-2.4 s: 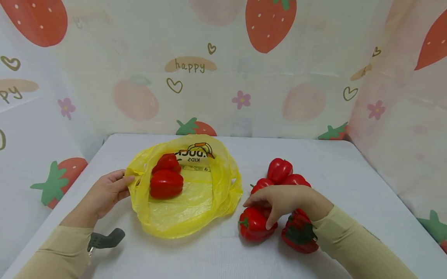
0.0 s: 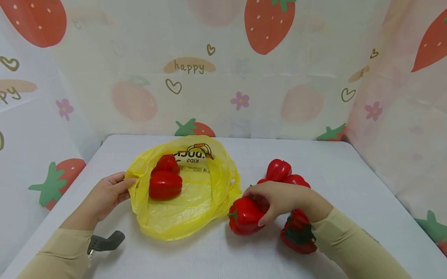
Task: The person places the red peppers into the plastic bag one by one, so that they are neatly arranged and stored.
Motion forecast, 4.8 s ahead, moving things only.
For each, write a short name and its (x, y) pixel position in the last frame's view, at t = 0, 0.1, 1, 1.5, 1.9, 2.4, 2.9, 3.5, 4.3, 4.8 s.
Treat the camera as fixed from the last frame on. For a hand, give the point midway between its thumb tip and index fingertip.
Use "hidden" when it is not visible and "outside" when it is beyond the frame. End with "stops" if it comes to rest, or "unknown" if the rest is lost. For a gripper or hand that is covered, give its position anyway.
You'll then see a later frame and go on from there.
red bell pepper: (247, 216) (245, 212) (232, 186) (212, 181) (197, 181) (180, 186) (167, 196) (163, 201) (159, 207) (158, 209)
right hand: (246, 207) (245, 204) (234, 181) (215, 175) (199, 176) (182, 180) (172, 188) (167, 194) (162, 200) (165, 199)

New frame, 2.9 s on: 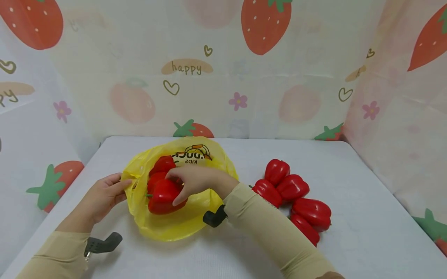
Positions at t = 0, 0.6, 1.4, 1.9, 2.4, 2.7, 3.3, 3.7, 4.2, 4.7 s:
red bell pepper: (166, 197) (161, 202) (157, 208) stops
right hand: (171, 189) (165, 195) (161, 201) (163, 200) (167, 198) (169, 199) (175, 189) (191, 179) (220, 167) (249, 165)

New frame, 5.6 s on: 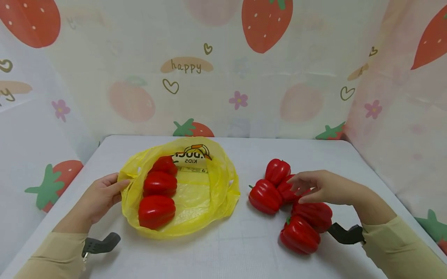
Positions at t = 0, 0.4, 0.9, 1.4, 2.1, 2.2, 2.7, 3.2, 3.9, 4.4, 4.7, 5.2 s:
red bell pepper: (300, 235) (300, 235) (300, 235) (297, 237) (291, 238) (289, 237) (280, 234) (277, 234) (263, 229) (249, 227) (249, 227) (245, 228)
right hand: (285, 190) (292, 201) (295, 210) (292, 221) (284, 228) (281, 228) (275, 224) (271, 225) (256, 221) (246, 218) stops

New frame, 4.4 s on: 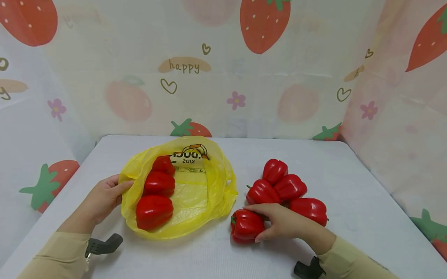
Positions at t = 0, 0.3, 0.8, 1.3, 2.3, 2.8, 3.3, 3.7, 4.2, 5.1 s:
red bell pepper: (247, 226) (247, 227) (243, 227) (242, 229) (244, 205) (228, 180) (207, 164) (193, 160) (183, 162) (186, 171)
right hand: (244, 218) (244, 219) (242, 218) (241, 219) (244, 199) (230, 177) (211, 162) (197, 158) (188, 160) (190, 166)

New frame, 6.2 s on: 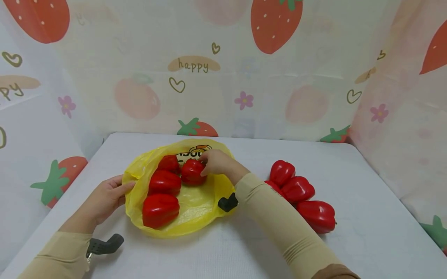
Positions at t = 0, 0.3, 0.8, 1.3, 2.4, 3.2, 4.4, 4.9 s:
red bell pepper: (274, 188) (274, 188) (274, 188) (274, 188) (274, 188) (275, 204) (272, 216) (270, 217)
right hand: (199, 166) (200, 165) (203, 158) (221, 152) (267, 178) (264, 190) (259, 206) (258, 208)

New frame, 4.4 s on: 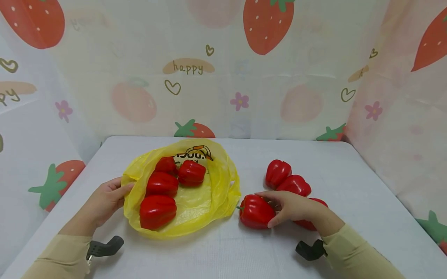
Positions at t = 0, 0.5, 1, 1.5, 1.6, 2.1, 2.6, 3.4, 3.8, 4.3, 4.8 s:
red bell pepper: (257, 212) (256, 213) (254, 213) (254, 212) (255, 210) (258, 200) (251, 187) (218, 170) (200, 174) (192, 177) (190, 175)
right hand: (255, 205) (254, 208) (256, 207) (257, 206) (258, 204) (261, 195) (254, 184) (223, 169) (207, 171) (198, 175) (197, 172)

